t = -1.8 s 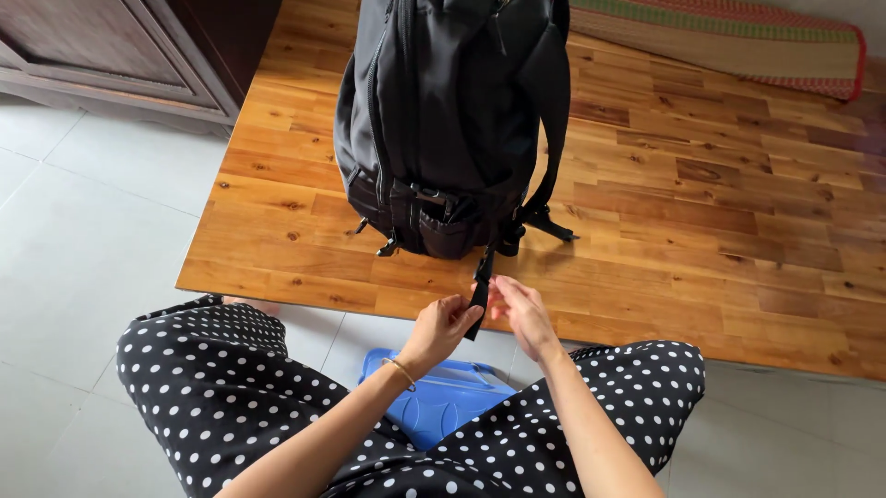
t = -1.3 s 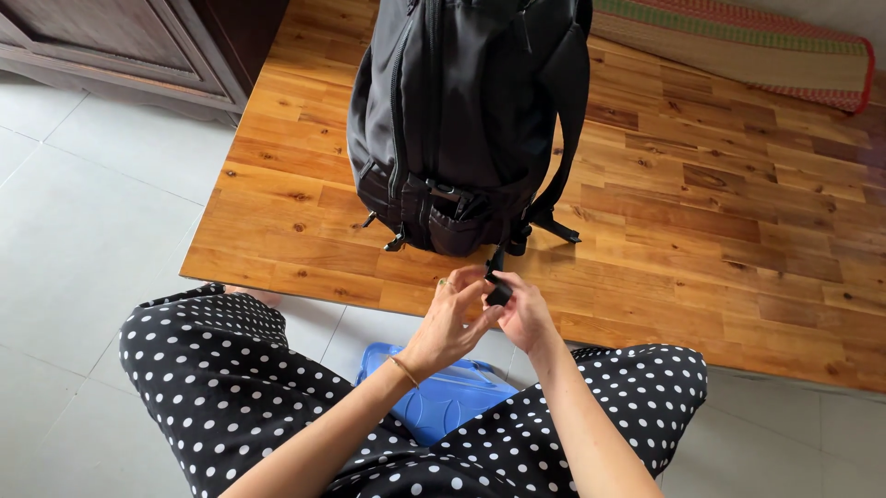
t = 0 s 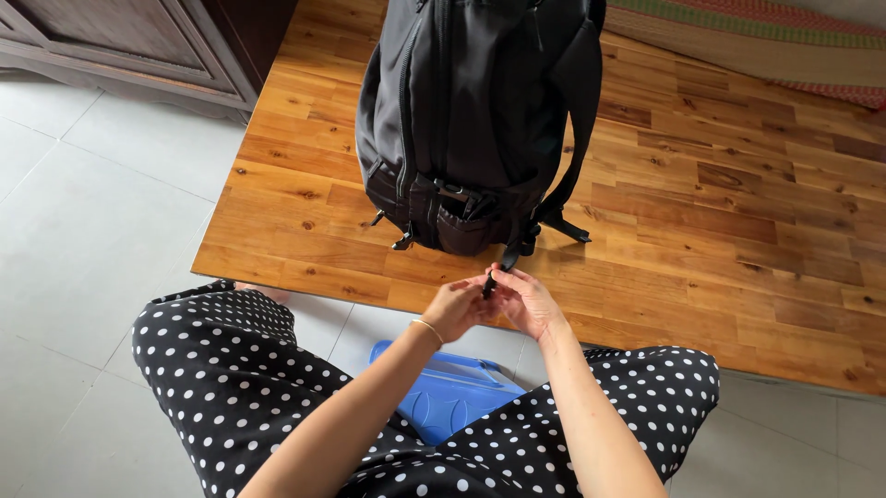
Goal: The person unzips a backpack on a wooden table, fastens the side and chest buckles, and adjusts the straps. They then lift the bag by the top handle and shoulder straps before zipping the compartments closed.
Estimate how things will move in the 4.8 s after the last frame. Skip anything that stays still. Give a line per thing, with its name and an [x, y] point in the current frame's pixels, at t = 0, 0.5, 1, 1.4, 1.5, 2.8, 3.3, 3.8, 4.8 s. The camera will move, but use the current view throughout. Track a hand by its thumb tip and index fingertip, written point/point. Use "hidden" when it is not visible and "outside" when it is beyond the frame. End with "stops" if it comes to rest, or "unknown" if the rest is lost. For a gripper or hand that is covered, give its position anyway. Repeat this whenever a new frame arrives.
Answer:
left hand: [480, 281]/[491, 283] [502, 292]/[492, 291] [481, 298]/[485, 272] [482, 284]/[483, 272] [481, 290]/[485, 275] [421, 237]/[427, 237] [408, 239]/[412, 245] [418, 242]/[421, 245] [432, 235]/[426, 240]
right hand: [499, 274]/[496, 268] [504, 266]/[511, 277] [512, 262]/[505, 260] [513, 266]/[497, 268] [504, 270]/[494, 271] [503, 269]/[492, 272] [535, 265]/[520, 267] [467, 254]/[462, 253] [459, 254]/[461, 257]

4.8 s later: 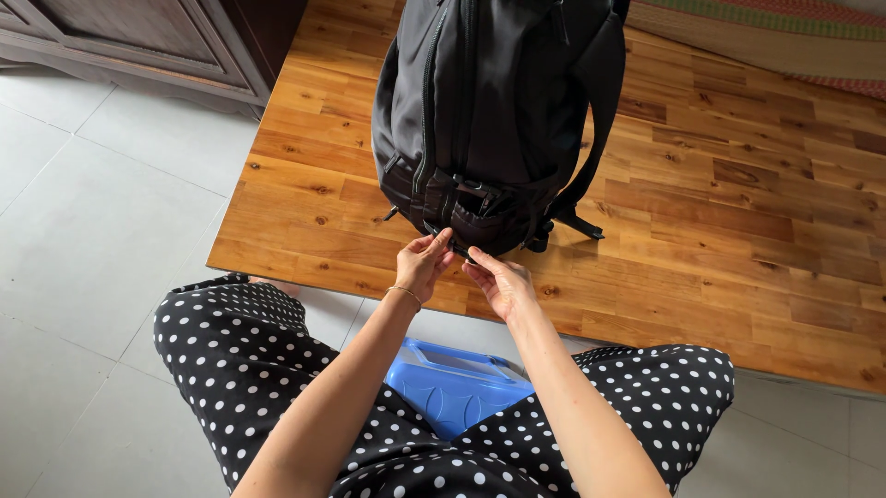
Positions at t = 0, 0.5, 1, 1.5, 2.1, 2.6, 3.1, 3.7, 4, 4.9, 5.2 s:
black backpack: [487, 116] [488, 115] [486, 112] [491, 113] [494, 75] [490, 69] [511, 112] [510, 100] [502, 109] [503, 104] [500, 71]
left hand: [447, 232]/[440, 237] [448, 232]/[440, 238] [444, 233]/[440, 236] [434, 222]/[439, 234] [460, 213]/[390, 174] [431, 143]/[394, 99] [394, 24]/[409, 44] [402, 187]/[396, 172] [427, 250]/[425, 248] [460, 178]/[461, 154] outside
right hand: [474, 251]/[475, 254] [469, 246]/[472, 249] [465, 245]/[467, 252] [469, 242]/[468, 253] [578, 214]/[574, 227] [562, 194]/[548, 168] [449, 246]/[437, 219] [598, 253]/[609, 227] [530, 259]/[537, 262] [542, 190]/[540, 169] [573, 24]/[568, 11]

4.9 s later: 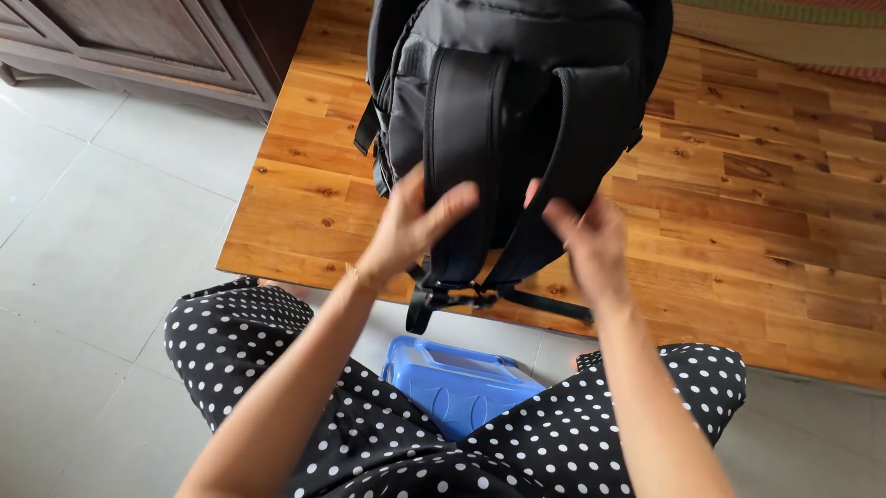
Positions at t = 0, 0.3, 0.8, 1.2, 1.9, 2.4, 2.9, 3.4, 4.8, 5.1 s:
black backpack: [509, 125] [506, 88] [502, 65] [499, 52] [493, 49] [498, 51] [498, 49] [500, 59] [500, 67] [497, 49]
left hand: [468, 200]/[468, 174] outside [457, 144]/[460, 156] [448, 32]/[447, 68] [435, 39]/[446, 62] [452, 40]/[454, 70] [463, 193]/[462, 193] [429, 223]/[440, 216] [434, 234]/[442, 234] [448, 225]/[455, 228]
right hand: [550, 209]/[547, 187] [578, 44]/[573, 30] [518, 181]/[508, 177] [578, 129]/[551, 148] [506, 184]/[498, 140] [505, 200]/[506, 190] [561, 174]/[554, 183] [558, 238]/[544, 242] [513, 218]/[505, 222] [527, 217]/[523, 219]

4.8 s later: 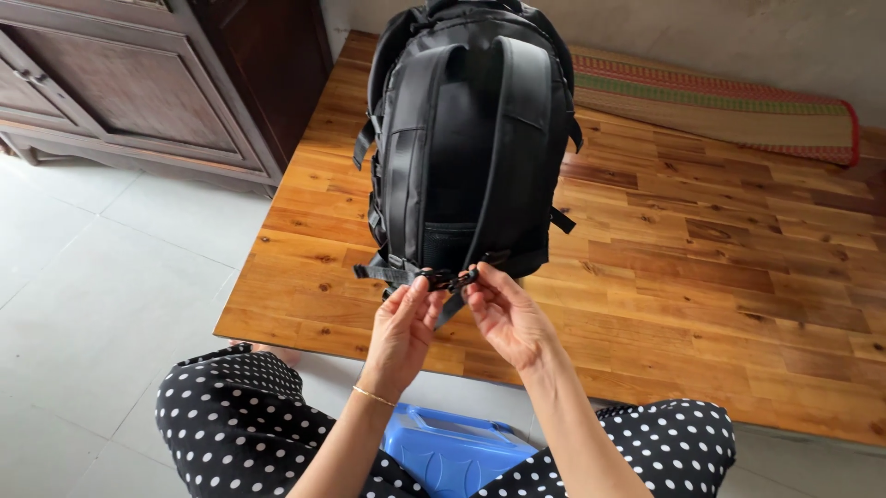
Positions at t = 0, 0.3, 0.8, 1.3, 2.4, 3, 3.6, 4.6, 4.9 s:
black backpack: [471, 145] [467, 132] [469, 132] [469, 133] [472, 133] [474, 131] [467, 154] [481, 115] [482, 113]
left hand: [417, 283]/[424, 283] [429, 274]/[435, 277] [434, 268]/[440, 272] [442, 267]/[451, 268] [446, 258]/[458, 264] [443, 247]/[459, 258] [430, 120]/[379, 98] outside outside
right hand: [487, 268]/[480, 272] [498, 267]/[495, 269] [507, 267]/[505, 264] [502, 267]/[501, 264] [502, 263]/[498, 262] [512, 260]/[504, 263] [511, 119]/[504, 132] outside outside

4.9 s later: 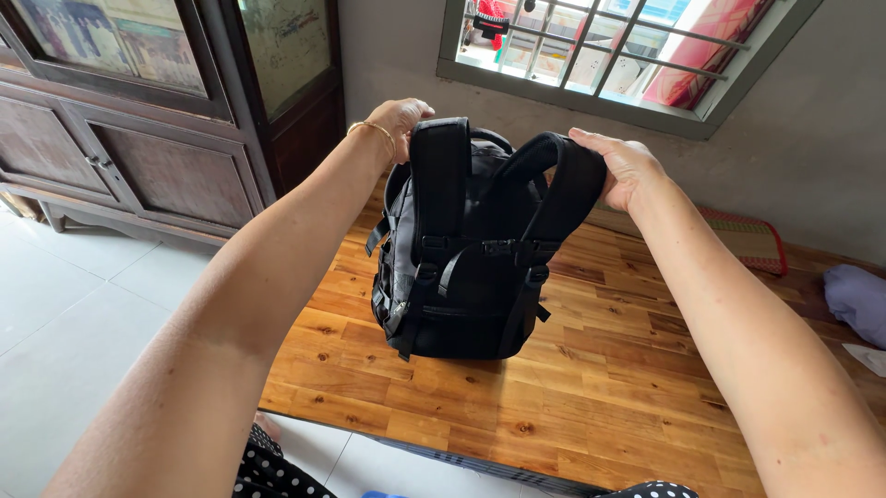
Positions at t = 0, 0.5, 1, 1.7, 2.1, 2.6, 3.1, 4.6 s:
black backpack: [471, 243] [471, 244] [473, 243] [471, 246] [471, 247] [470, 261] [463, 267] [468, 298]
left hand: [428, 109]/[434, 122] [428, 113]/[435, 125] [430, 114]/[436, 126] [426, 119]/[433, 130] [429, 119]/[433, 132] [451, 180]/[438, 185] [458, 302]/[429, 251] [469, 258]/[453, 233]
right hand: [576, 132]/[575, 136] [580, 134]/[579, 139] [583, 137]/[583, 141] [582, 141]/[583, 145] [585, 144]/[586, 147] [572, 185]/[569, 198] [479, 312]/[503, 252] [478, 265]/[497, 243]

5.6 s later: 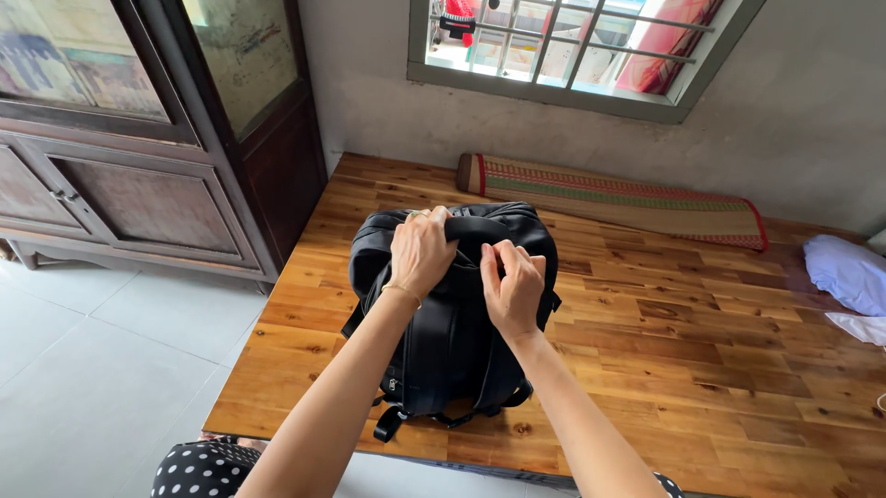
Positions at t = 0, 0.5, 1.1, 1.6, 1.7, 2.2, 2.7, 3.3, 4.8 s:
black backpack: [451, 307] [455, 310] [453, 298] [463, 264] [470, 266] [456, 288] [441, 307] [447, 304] [351, 177]
left hand: [455, 237]/[447, 219] [445, 243]/[444, 224] [445, 242]/[444, 231] [449, 233]/[451, 227] [449, 232]/[453, 226] [456, 269]/[451, 234] [401, 305]/[411, 248] [406, 320]/[416, 266] [185, 339]/[201, 338]
right hand: [485, 246]/[488, 262] [483, 253]/[488, 273] [480, 255]/[486, 275] [486, 257]/[491, 272] [483, 258]/[490, 269] [479, 286]/[480, 289] [477, 314]/[490, 315] [472, 298]/[485, 302] [407, 84]/[422, 96]

